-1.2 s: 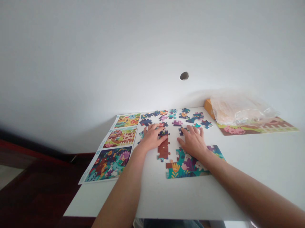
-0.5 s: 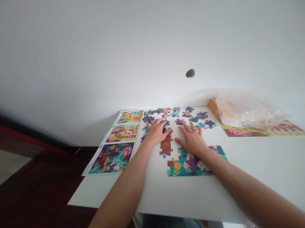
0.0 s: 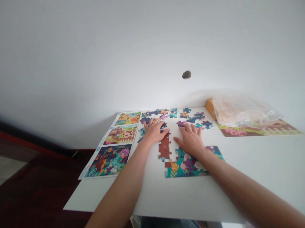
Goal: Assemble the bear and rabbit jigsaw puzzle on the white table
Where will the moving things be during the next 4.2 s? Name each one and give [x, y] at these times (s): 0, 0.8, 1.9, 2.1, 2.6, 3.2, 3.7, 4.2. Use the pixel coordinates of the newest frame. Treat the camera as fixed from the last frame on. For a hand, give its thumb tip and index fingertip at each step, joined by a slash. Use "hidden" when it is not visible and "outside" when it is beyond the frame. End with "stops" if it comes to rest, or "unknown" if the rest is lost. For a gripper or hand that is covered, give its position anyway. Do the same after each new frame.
orange and teal puzzle piece: [157, 112] hidden [170, 135] [171, 137] [172, 141] stops
brown bear puzzle section: [164, 146] [164, 146] [164, 146] [164, 146] [164, 146] [164, 146] [162, 152] [160, 150]
left hand: [168, 129]/[165, 123] [172, 116]/[174, 114] [170, 131]/[170, 124] [168, 130]/[171, 125] [163, 141]/[167, 137] [163, 142]/[167, 138] [163, 141]/[167, 138] [161, 138]/[166, 136]
right hand: [175, 137]/[180, 129] [175, 137]/[179, 129] [176, 141]/[172, 130] [176, 139]/[171, 134] [175, 141]/[174, 142] [172, 146]/[172, 138] [171, 146]/[171, 139] [169, 146]/[171, 140]

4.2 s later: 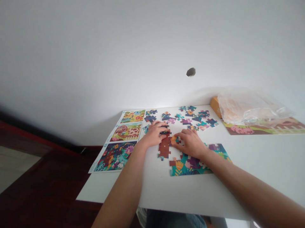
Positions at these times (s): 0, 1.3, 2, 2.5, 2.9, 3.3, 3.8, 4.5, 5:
orange and teal puzzle piece: [176, 140] [177, 137] [177, 135] stops
left hand: [165, 135]/[169, 133] [168, 145]/[173, 133] [170, 146]/[175, 133] [170, 143]/[174, 135] stops
right hand: [173, 143]/[175, 137] [176, 139]/[178, 135] [176, 138]/[178, 132] [177, 136]/[176, 132] [177, 138]/[175, 134] [177, 138]/[175, 134] [177, 137]/[176, 135] [178, 138]/[177, 129] [180, 137]/[177, 124]

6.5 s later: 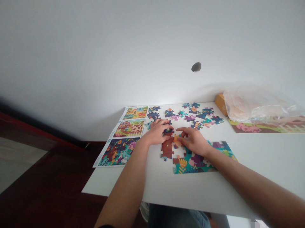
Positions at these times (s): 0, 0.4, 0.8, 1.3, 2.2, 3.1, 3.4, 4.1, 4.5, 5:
left hand: [169, 138]/[173, 130] [168, 138]/[172, 130] [167, 137]/[171, 130] [168, 137]/[171, 129] [166, 136]/[169, 128] [166, 136]/[170, 128] [167, 136]/[170, 128] [166, 129]/[167, 126] [166, 130]/[166, 128] [168, 132]/[168, 128]
right hand: [180, 138]/[176, 132] [179, 137]/[176, 134] [180, 136]/[180, 135] [182, 140]/[176, 136] [176, 143]/[176, 135] [180, 142]/[174, 140] [181, 143]/[173, 140] [180, 142]/[175, 139] [179, 142]/[175, 132] [179, 142]/[176, 135]

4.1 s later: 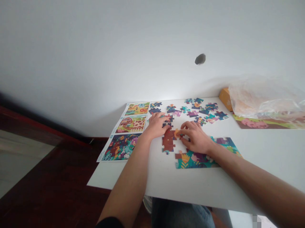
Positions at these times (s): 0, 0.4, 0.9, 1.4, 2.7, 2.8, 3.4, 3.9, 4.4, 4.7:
orange and teal puzzle piece: [178, 134] [179, 134] [179, 135] [178, 135] [178, 142] stops
left hand: [168, 125]/[169, 121] [168, 125]/[168, 123] [170, 128]/[170, 123] [170, 135]/[174, 124] [168, 133]/[173, 123] unknown
right hand: [182, 138]/[177, 135] [182, 137]/[178, 128] [181, 138]/[178, 131] [180, 138]/[177, 131] [180, 147]/[177, 142] [180, 147]/[178, 143] [186, 142]/[177, 137] [191, 140]/[180, 140] [190, 142]/[179, 143] [189, 143]/[179, 144]

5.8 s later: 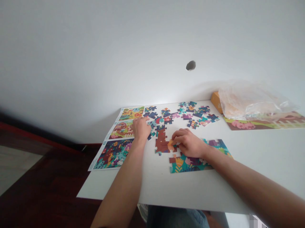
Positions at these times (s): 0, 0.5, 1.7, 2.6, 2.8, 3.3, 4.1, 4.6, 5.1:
teal rabbit puzzle section: [199, 158] [199, 158] [199, 158] [199, 158] [199, 158] [199, 158] [202, 155] [207, 155] [207, 155]
left hand: [146, 125]/[150, 120] [141, 126]/[146, 122] [148, 132]/[156, 121] [163, 137]/[169, 125] [163, 138]/[170, 128] [171, 146]/[174, 137] [169, 143]/[173, 130] [172, 139]/[174, 129] [171, 138]/[176, 130]
right hand: [182, 146]/[173, 147] [182, 145]/[173, 148] [182, 145]/[173, 147] [186, 145]/[180, 138] [186, 143]/[182, 136] [186, 143]/[185, 139] [190, 143]/[189, 139] [192, 144]/[191, 135] [206, 156]/[197, 138]

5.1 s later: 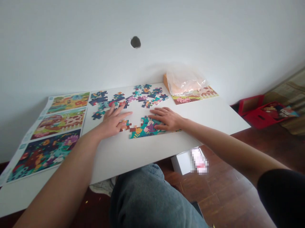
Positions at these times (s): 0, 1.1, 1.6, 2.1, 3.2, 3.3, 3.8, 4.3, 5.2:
orange and teal puzzle piece: [124, 125] [124, 125] [124, 125] [124, 125] [125, 127] [125, 127] [129, 127] stops
right hand: [156, 128]/[149, 117] [160, 118]/[155, 115] [165, 114]/[167, 116] [162, 120]/[157, 118] [140, 127]/[139, 123] [140, 128]/[138, 123] [140, 129]/[138, 122] [140, 129]/[138, 121] [141, 126]/[138, 121]

